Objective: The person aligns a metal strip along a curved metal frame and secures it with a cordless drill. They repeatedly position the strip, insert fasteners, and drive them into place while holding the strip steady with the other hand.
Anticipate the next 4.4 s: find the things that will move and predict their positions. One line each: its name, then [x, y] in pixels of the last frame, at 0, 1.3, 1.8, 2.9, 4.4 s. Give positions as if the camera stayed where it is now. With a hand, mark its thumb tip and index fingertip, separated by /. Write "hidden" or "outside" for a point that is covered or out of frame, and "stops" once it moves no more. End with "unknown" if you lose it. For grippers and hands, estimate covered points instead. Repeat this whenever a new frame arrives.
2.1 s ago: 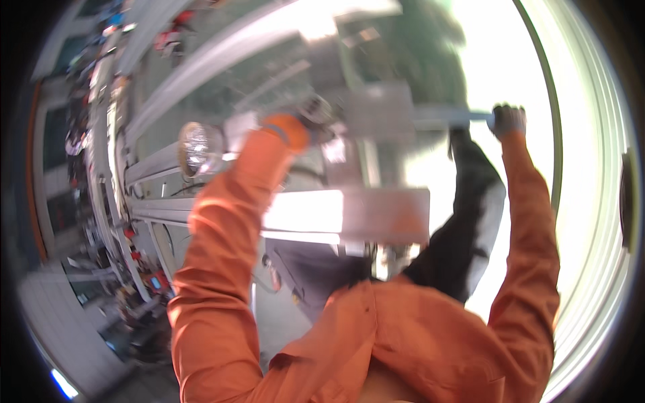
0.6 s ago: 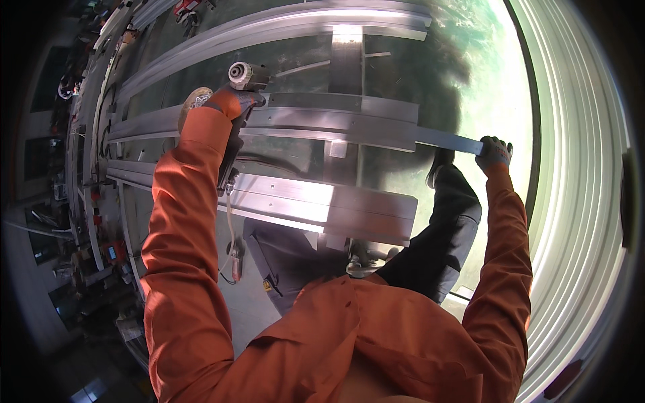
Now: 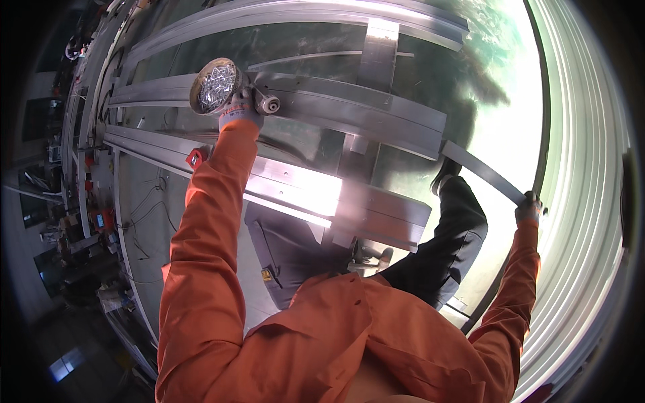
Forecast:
long flat metal bar: [486, 173] [489, 153] [481, 153] [461, 153] [521, 179]
pneumatic rivet gun: [257, 105] [289, 113] stops
small metal plate with holes: [338, 90] [338, 90] [367, 91] [412, 126] [499, 155]
left hand: [257, 102]/[245, 82] [397, 88]/[392, 73] [344, 90]/[353, 76] [394, 129]/[409, 112] [480, 149]/[483, 139]
right hand: [526, 207]/[526, 199] [492, 216]/[503, 212] [489, 216]/[500, 211] [505, 179]/[506, 173] [551, 203]/[552, 194]

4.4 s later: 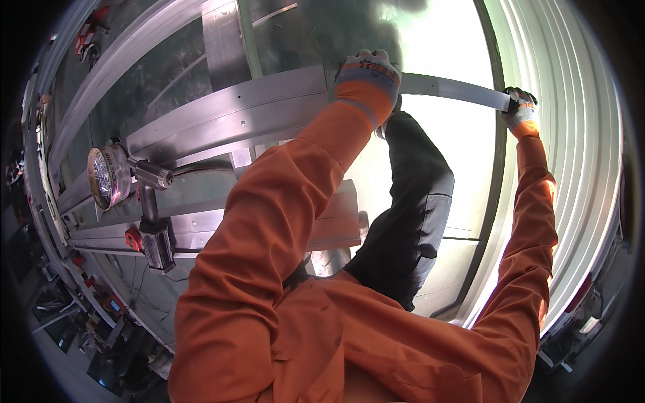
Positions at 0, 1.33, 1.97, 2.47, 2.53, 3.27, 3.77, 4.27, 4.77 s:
long flat metal bar: [459, 91] [383, 73] [391, 77] [388, 75] [390, 74] hidden hidden [370, 82] [366, 82]
blind rivet: hidden [132, 146] [143, 111] [151, 115] [152, 115] [163, 121] [161, 124] hidden hidden
left hand: [383, 88]/[382, 72] [137, 162]/[130, 149] [146, 122]/[144, 115] [150, 122]/[147, 115] [151, 120]/[148, 114] [155, 122]/[153, 117] [156, 131]/[157, 125] [161, 133]/[160, 123] [166, 131]/[161, 121]
right hand: [507, 106]/[504, 95] [383, 77]/[382, 71] [394, 81]/[390, 73] [393, 77]/[390, 70] [394, 77]/[391, 69] [382, 77]/[385, 77] [377, 83]/[379, 79] [372, 84]/[370, 77] [367, 84]/[371, 76]

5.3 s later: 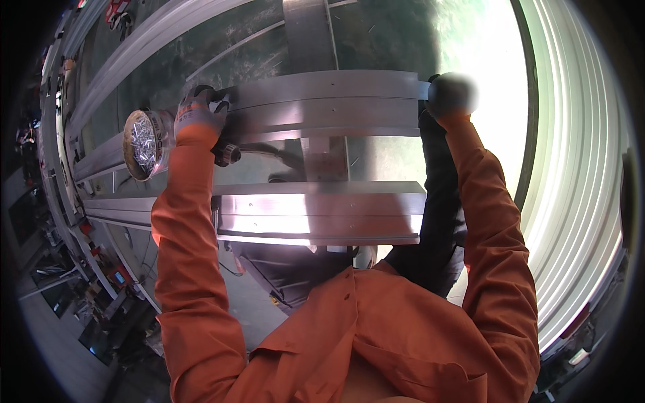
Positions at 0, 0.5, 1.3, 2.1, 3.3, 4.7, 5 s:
pneumatic rivet gun: [226, 152] [209, 148] [167, 133] [182, 122] [171, 129] [215, 159] [215, 159]
left hand: [219, 108]/[211, 91] [211, 174]/[191, 143] [167, 142]/[152, 136] [189, 127]/[176, 119] [187, 116]/[179, 103] [129, 155]/[128, 132] [203, 118]/[201, 92]

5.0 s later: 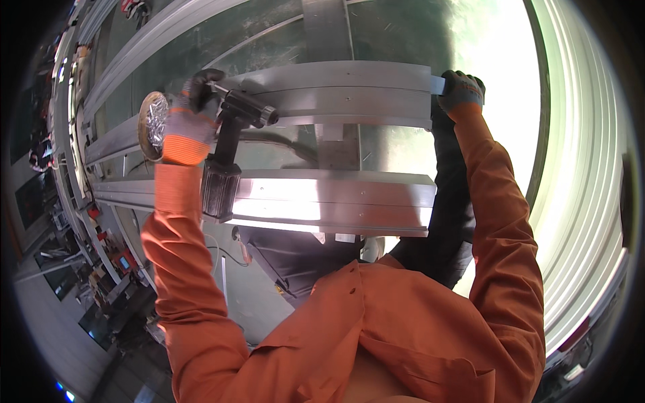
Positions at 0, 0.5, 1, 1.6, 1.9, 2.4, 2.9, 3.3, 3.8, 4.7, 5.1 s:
pneumatic rivet gun: [228, 143] [228, 143] [228, 143] [228, 143] [228, 143] [228, 143] [228, 143] [228, 143] [227, 116] [285, 73] [323, 63]
left hand: [218, 102]/[217, 76] [330, 73]/[333, 59] [343, 67]/[348, 56] [341, 84]/[343, 73] [328, 68]/[328, 60] [339, 82]/[340, 71] [340, 83]/[344, 63] [333, 96]/[320, 51] [228, 135]/[216, 99] [300, 89]/[297, 92] [319, 89]/[307, 78]

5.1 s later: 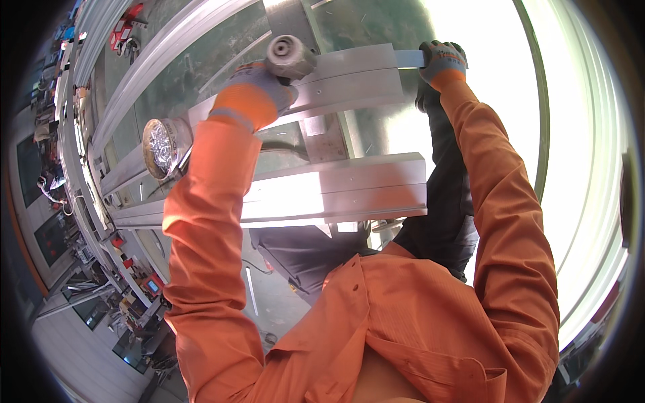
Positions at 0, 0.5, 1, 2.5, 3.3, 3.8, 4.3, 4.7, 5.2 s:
long flat metal bar: [409, 59] [409, 59] [411, 57] [192, 102] [235, 101] [129, 240] [216, 75] [316, 46] [270, 190]
pneumatic rivet gun: [285, 65] [281, 63] [237, 63] [279, 300] [323, 246] [225, 389] [271, 309] [305, 321] [308, 338]
left hand: [287, 89]/[278, 82] [285, 90]/[282, 82] [258, 78]/[247, 74] [317, 272]/[291, 249] [285, 229]/[303, 217] [204, 372]/[211, 372] [278, 325]/[273, 326] [293, 316]/[295, 317] [284, 274]/[284, 268]
right hand: [424, 60]/[424, 54] [425, 59]/[423, 54] [428, 58]/[426, 54] [315, 222]/[306, 196] [338, 199]/[327, 172] [239, 274]/[223, 260] [311, 177]/[306, 155] [402, 129]/[411, 114] [356, 232]/[348, 196]

